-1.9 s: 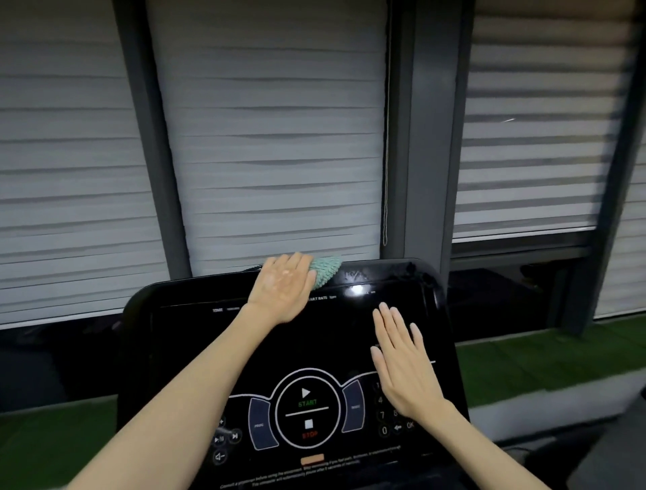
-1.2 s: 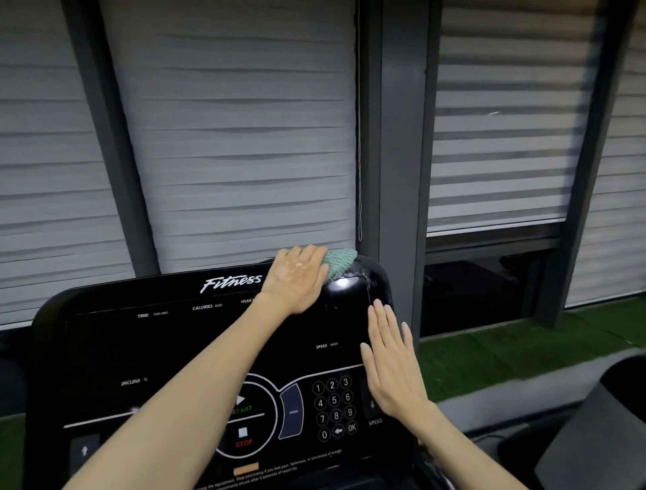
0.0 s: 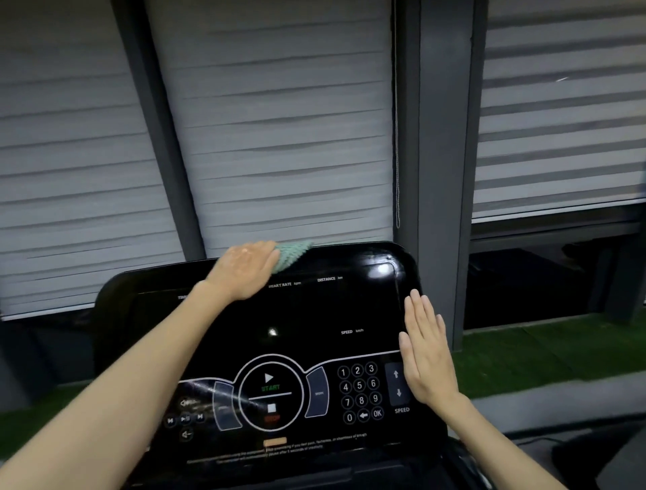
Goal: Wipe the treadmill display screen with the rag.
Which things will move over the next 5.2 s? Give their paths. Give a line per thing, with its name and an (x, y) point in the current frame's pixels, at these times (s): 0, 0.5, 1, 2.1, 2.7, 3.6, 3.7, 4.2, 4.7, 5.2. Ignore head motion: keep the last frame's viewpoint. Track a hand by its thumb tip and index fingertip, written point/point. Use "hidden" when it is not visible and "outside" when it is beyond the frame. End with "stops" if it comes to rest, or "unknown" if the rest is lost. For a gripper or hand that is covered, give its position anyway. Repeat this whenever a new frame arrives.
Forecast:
green knitted rag: (288, 254) (209, 266) (231, 314) (221, 413) (212, 484) (239, 437) (221, 434) outside outside outside
left hand: (276, 251)/(269, 261) (192, 273)/(197, 256) (211, 286)/(224, 282) (200, 385)/(228, 411) (198, 468)/(201, 425) (120, 408)/(111, 371) (122, 385)/(111, 350) (133, 372)/(118, 340) stops
right hand: (405, 331)/(408, 297) (383, 327)/(390, 293) (239, 328)/(247, 282) (221, 372)/(213, 353) outside/(214, 436) (236, 425)/(244, 434) (223, 458)/(226, 448) outside outside outside/(189, 489)

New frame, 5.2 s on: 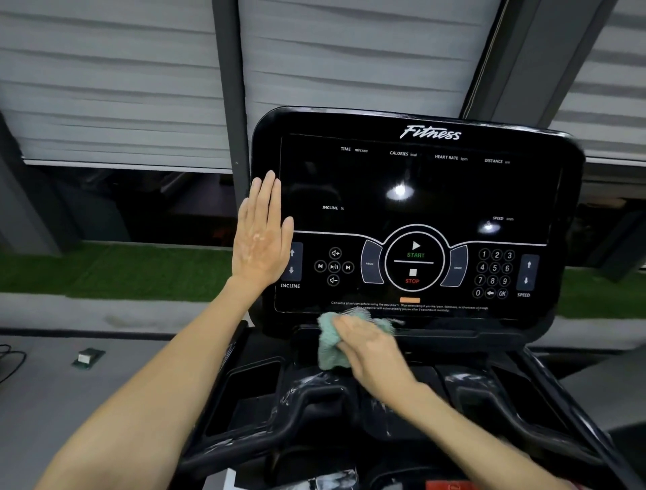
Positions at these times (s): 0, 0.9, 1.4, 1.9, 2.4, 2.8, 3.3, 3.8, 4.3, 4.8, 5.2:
green knitted rag: (338, 337) (352, 337) (445, 341) (458, 342) (436, 343) (477, 339) (449, 345) (459, 345) (511, 350) (548, 337) (541, 294)
right hand: (343, 345)/(335, 322) (360, 345)/(344, 321) (465, 343)/(440, 330) (477, 349)/(450, 331) (440, 341)/(434, 342) (482, 344)/(481, 337) (446, 338)/(442, 340) (460, 338)/(451, 336) (522, 342)/(513, 334) (571, 325)/(569, 318) (539, 301)/(557, 282)

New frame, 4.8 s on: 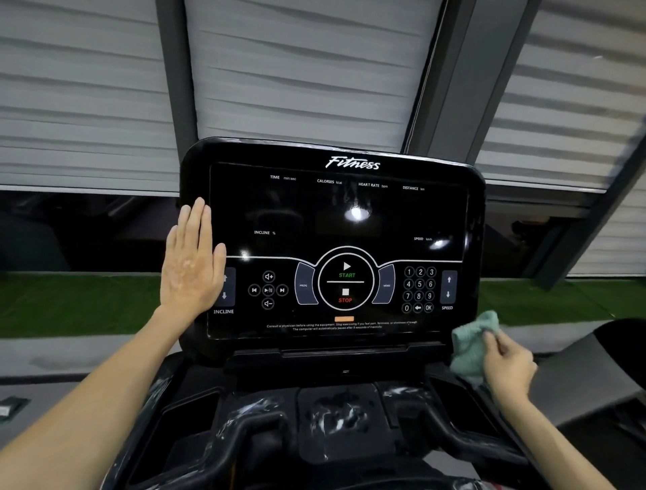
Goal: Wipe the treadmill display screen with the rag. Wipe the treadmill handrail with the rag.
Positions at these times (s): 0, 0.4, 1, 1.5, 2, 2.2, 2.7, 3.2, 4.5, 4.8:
green knitted rag: (471, 347) (463, 307) (455, 309) (349, 325) (273, 331) (266, 322) (222, 317) (153, 333) (90, 413) (89, 436)
left hand: (219, 244)/(201, 209) (220, 244)/(202, 209) (219, 245)/(202, 210) (213, 249)/(199, 214) (211, 281)/(217, 267) (272, 307)/(265, 282) (202, 286)/(203, 287) (129, 321)/(124, 311) (74, 435)/(51, 414) (75, 443)/(64, 441)
right hand: (488, 334)/(487, 328) (461, 314)/(476, 295) (458, 315)/(462, 295) (363, 313)/(348, 288) (282, 309)/(265, 303) (271, 300)/(253, 288) (221, 332)/(211, 311) (182, 317)/(164, 317) (117, 413)/(98, 381) (93, 445)/(96, 432)

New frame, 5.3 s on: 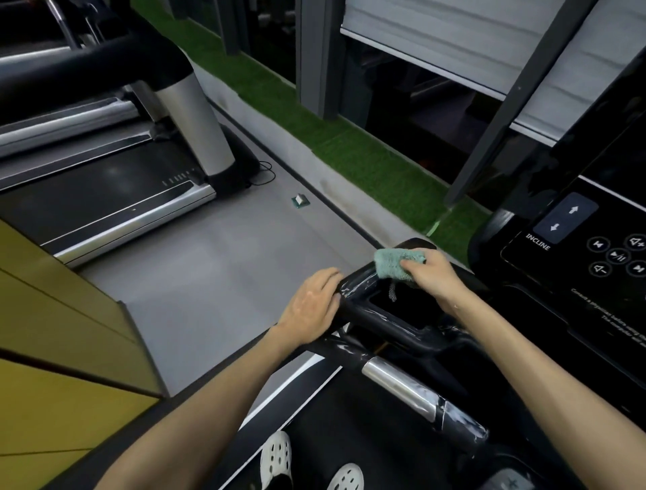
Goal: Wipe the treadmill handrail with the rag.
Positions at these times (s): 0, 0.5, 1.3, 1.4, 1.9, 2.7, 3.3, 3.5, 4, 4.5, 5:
green knitted rag: (396, 264) (420, 226) (403, 255) (397, 260) (412, 257) (406, 257) (372, 262) (334, 286) (330, 287) (344, 279) (340, 283)
left hand: (336, 295)/(340, 279) (316, 322)/(319, 296) stops
right hand: (401, 262)/(396, 259) (435, 239)/(425, 228) (404, 255)/(405, 238) (396, 260)/(397, 242) (416, 263)/(414, 241) (410, 262)/(408, 243) (379, 271)/(371, 252) (345, 300)/(328, 280) (340, 299)/(329, 276) (370, 294)/(343, 266) (365, 300)/(337, 269)

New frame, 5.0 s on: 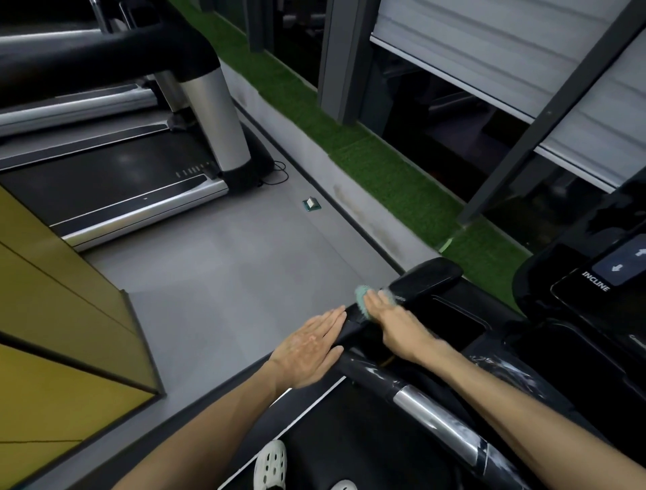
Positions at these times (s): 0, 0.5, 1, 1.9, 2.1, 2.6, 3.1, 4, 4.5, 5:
green knitted rag: (367, 300) (371, 312) (405, 330) (406, 335) (432, 353) (427, 348) (456, 357) (456, 361) (456, 359) (446, 367)
left hand: (341, 344)/(343, 309) (341, 344)/(343, 309) (341, 345)/(344, 309) (386, 319)/(386, 290) (384, 313)/(387, 289) (383, 314)/(388, 289) (388, 312)/(394, 286) (420, 308)/(423, 283) (416, 304)/(423, 282) (415, 303)/(423, 282)
right hand: (393, 321)/(365, 285) (407, 332)/(369, 297) (450, 350)/(404, 317) (444, 363)/(404, 322) (476, 385)/(428, 341) (465, 373)/(427, 325) (507, 401)/(457, 340) (460, 371)/(447, 337) (454, 361)/(447, 346) (441, 351)/(441, 352)

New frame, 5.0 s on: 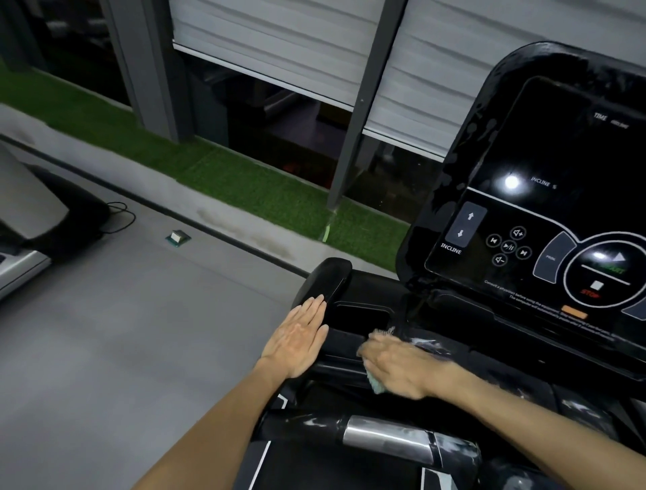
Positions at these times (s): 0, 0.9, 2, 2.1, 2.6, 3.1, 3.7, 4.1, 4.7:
green knitted rag: (373, 370) (342, 369) (398, 351) (412, 352) (401, 345) (375, 372) (452, 367) (403, 351) (406, 348)
right hand: (364, 358)/(363, 356) (343, 368)/(326, 339) (426, 358)/(392, 326) (443, 361)/(410, 325) (411, 358)/(397, 322) (379, 375)/(363, 349) (462, 361)/(448, 329) (409, 354)/(393, 325) (429, 350)/(396, 327)

